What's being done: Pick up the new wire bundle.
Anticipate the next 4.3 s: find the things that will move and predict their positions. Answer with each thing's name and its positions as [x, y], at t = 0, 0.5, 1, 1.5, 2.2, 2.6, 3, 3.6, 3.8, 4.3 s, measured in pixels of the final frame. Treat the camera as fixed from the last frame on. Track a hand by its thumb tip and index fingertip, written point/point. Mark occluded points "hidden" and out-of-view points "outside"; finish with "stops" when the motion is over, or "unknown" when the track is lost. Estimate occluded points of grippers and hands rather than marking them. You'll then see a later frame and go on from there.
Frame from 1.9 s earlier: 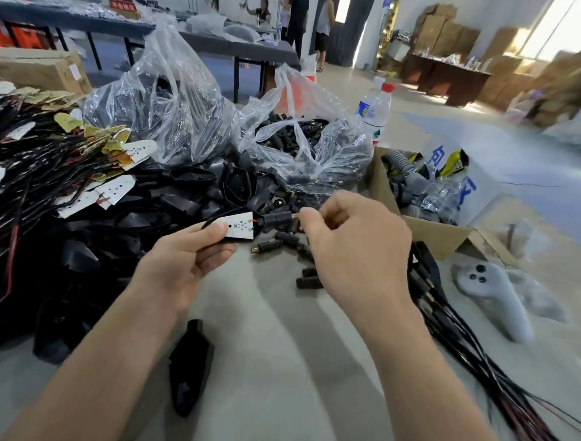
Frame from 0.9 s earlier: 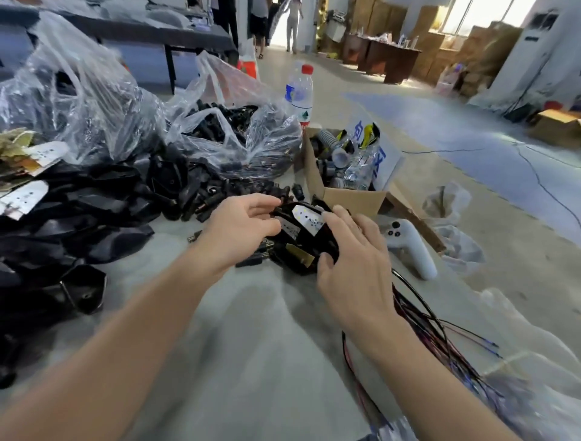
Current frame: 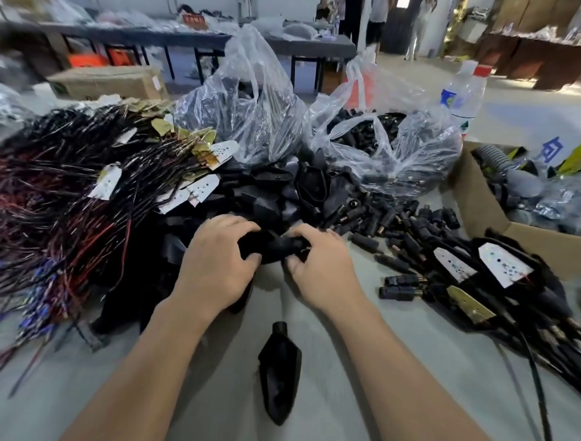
black plastic housing: [271, 246] [298, 234] [305, 220] [268, 233] [195, 213] [144, 214] [158, 219] hidden hidden hidden
LED board with black and red wire: hidden hidden hidden hidden hidden hidden hidden hidden [266, 69] [297, 72]
LED board with black and red wire: [222, 152] [222, 152] [222, 152] [222, 152] [222, 152] [222, 152] [223, 152] [250, 104] [265, 97] [300, 105]
left hand: [257, 256]/[257, 229] [294, 252]/[289, 207] [285, 195]/[295, 187] [260, 201]/[271, 201] [175, 171]/[188, 188] [125, 188]/[136, 192] [139, 192]/[144, 198] [153, 187]/[162, 184] [175, 198]/[182, 195] [161, 199]/[165, 198]
right hand: [294, 255]/[287, 239] [320, 220]/[311, 235] [323, 222]/[312, 256] [328, 265]/[320, 231] [238, 224]/[221, 191] [163, 187]/[154, 172] [161, 179]/[182, 199] [223, 122]/[222, 125] [261, 124]/[260, 123] [308, 93]/[309, 111]

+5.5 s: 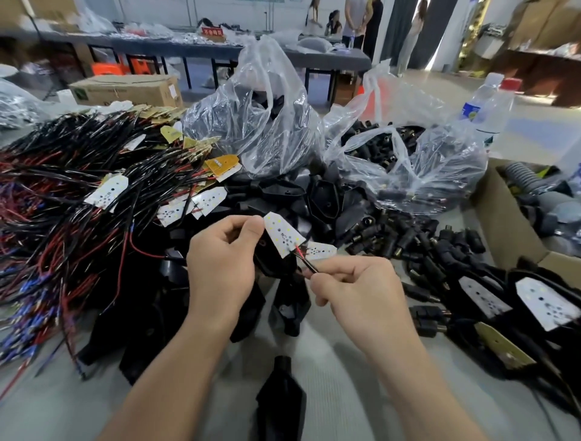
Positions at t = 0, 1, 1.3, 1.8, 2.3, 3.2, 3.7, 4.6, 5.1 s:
black plastic housing: [271, 255] [302, 258] [332, 281] [303, 270] [305, 273] [318, 248] [317, 247] [261, 215] [288, 224]
LED board with black and red wire: [284, 235] [321, 229] [395, 196] [281, 157] [306, 180] [356, 224] [344, 191] [206, 195] [278, 222]
left hand: [254, 214]/[263, 223] [304, 238]/[323, 231] [365, 300]/[343, 296] [327, 249]/[323, 272] [288, 217]/[331, 269] [309, 241]/[327, 238] [303, 237]/[315, 231] [237, 207]/[264, 205] [265, 206]/[285, 203]
right hand: [313, 280]/[306, 280] [315, 265]/[319, 292] [367, 234]/[353, 223] [313, 320]/[331, 339] [347, 279]/[345, 289] [313, 278]/[325, 299] [328, 281]/[334, 208] [380, 304]/[365, 315] [342, 257]/[333, 245]

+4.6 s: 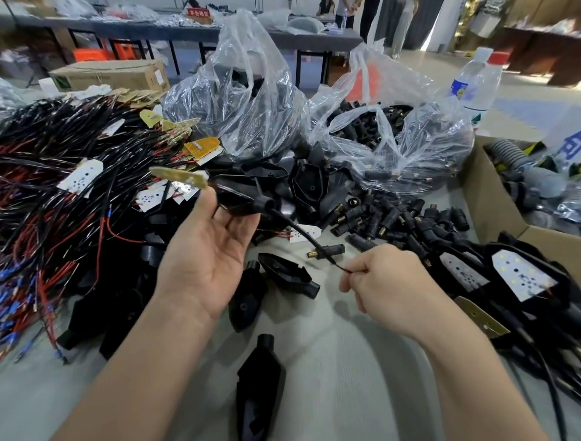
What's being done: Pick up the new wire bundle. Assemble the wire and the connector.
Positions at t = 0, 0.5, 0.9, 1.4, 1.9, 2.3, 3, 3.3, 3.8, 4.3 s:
black plastic housing: [238, 196] [266, 204] [267, 207] [259, 213] [259, 219] [239, 217] [243, 212] [277, 243] [357, 339] [395, 407]
LED board with black and red wire: [180, 176] [256, 202] [257, 201] [257, 211] [256, 215] [237, 215] [239, 210] [271, 247] [356, 337] [394, 410]
left hand: [213, 188]/[240, 186] [241, 186]/[264, 184] [244, 190]/[266, 189] [238, 188]/[255, 198] [246, 213]/[262, 197] [226, 216]/[235, 191] [234, 222]/[240, 207] [259, 264]/[262, 234] [320, 274]/[319, 246] [256, 223]/[265, 216]
right hand: [361, 282]/[346, 294] [318, 235]/[310, 224] [291, 250]/[297, 265] [294, 258]/[299, 259] [293, 256]/[303, 277] [296, 256]/[304, 275] [309, 239]/[307, 255] [361, 204]/[344, 197] [341, 231]/[321, 230] [328, 305]/[332, 323]

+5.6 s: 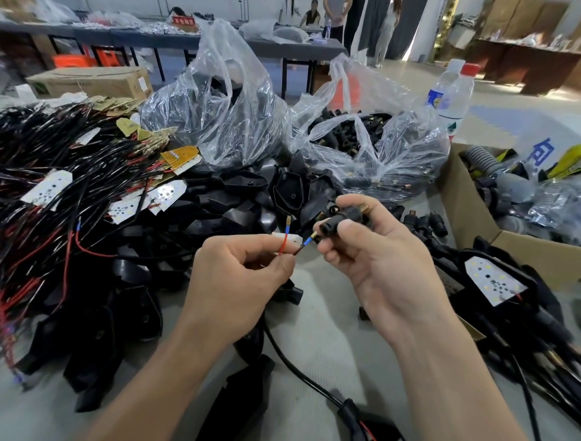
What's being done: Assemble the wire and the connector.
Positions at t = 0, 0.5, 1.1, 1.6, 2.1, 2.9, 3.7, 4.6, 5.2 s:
black plastic housing: [370, 429] [370, 433] [375, 426] [375, 422] [378, 423] [381, 422] [384, 425] [386, 430] [383, 440]
LED board with black and red wire: [309, 382] [302, 386] [327, 349] [335, 335] [336, 333] [333, 331] [342, 332] [339, 343] [332, 349]
black connector with brass tip: [340, 221] [313, 237] [327, 234] [330, 232] [322, 234] [326, 233] [321, 242] [320, 247] [316, 252]
left hand: [290, 256]/[298, 242] [292, 254]/[292, 245] [259, 238]/[264, 190] [287, 244]/[286, 239] [293, 252]/[302, 235] [290, 252]/[288, 245] [298, 262]/[304, 252] [296, 262]/[301, 251] [291, 263]/[294, 258]
right hand: [335, 227]/[334, 203] [308, 251]/[303, 225] [320, 243]/[323, 219] [322, 243]/[323, 218] [318, 253]/[311, 227] [319, 248]/[317, 222] [316, 258]/[311, 235] [316, 253]/[330, 236] [315, 255]/[328, 241]

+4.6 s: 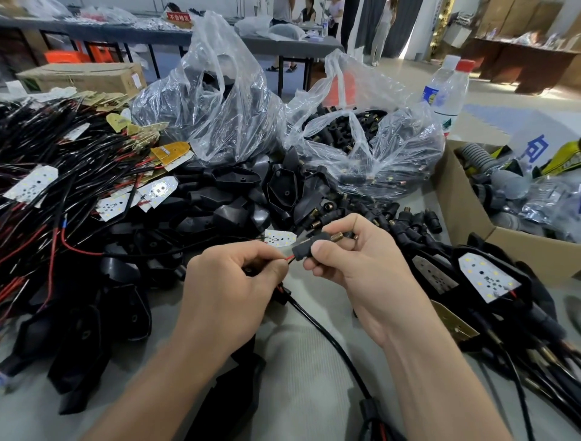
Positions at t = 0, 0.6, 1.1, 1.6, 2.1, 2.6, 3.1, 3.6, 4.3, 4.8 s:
black plastic housing: [379, 430] [376, 440] outside outside outside outside outside outside outside outside
LED board with black and red wire: [332, 342] [326, 348] [325, 363] [318, 371] [315, 380] [312, 379] [318, 377] [315, 380] [324, 375] [316, 382]
left hand: [289, 260]/[294, 249] [284, 261]/[287, 255] [284, 256]/[291, 255] [287, 248]/[292, 251] [297, 259]/[292, 242] [290, 262]/[298, 267] [301, 262]/[296, 260] [294, 260]/[293, 254] [296, 261]/[296, 253] [292, 249]/[296, 244]

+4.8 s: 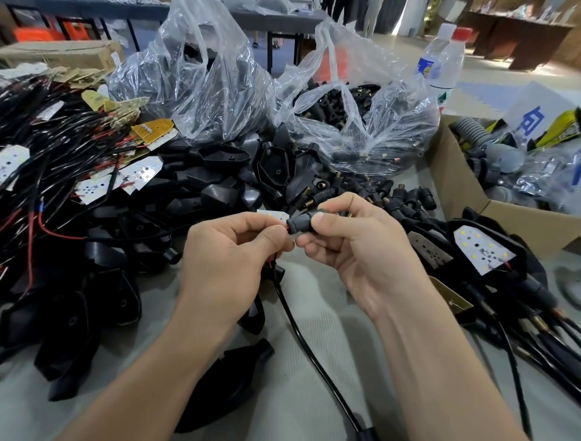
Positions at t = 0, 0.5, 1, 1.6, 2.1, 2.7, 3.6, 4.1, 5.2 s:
black plastic housing: [368, 436] [362, 433] [358, 435] [355, 438] hidden hidden [341, 438] [339, 434] hidden
LED board with black and red wire: [312, 358] [311, 356] [299, 364] [300, 366] [310, 361] [296, 373] [303, 378] [302, 371] [296, 372]
left hand: [285, 227]/[288, 221] [287, 228]/[284, 225] [279, 230]/[285, 230] [277, 227]/[288, 232] [282, 236]/[288, 237] [276, 231]/[280, 227] [274, 225]/[279, 222] [275, 226]/[279, 223] [276, 232]/[280, 228]

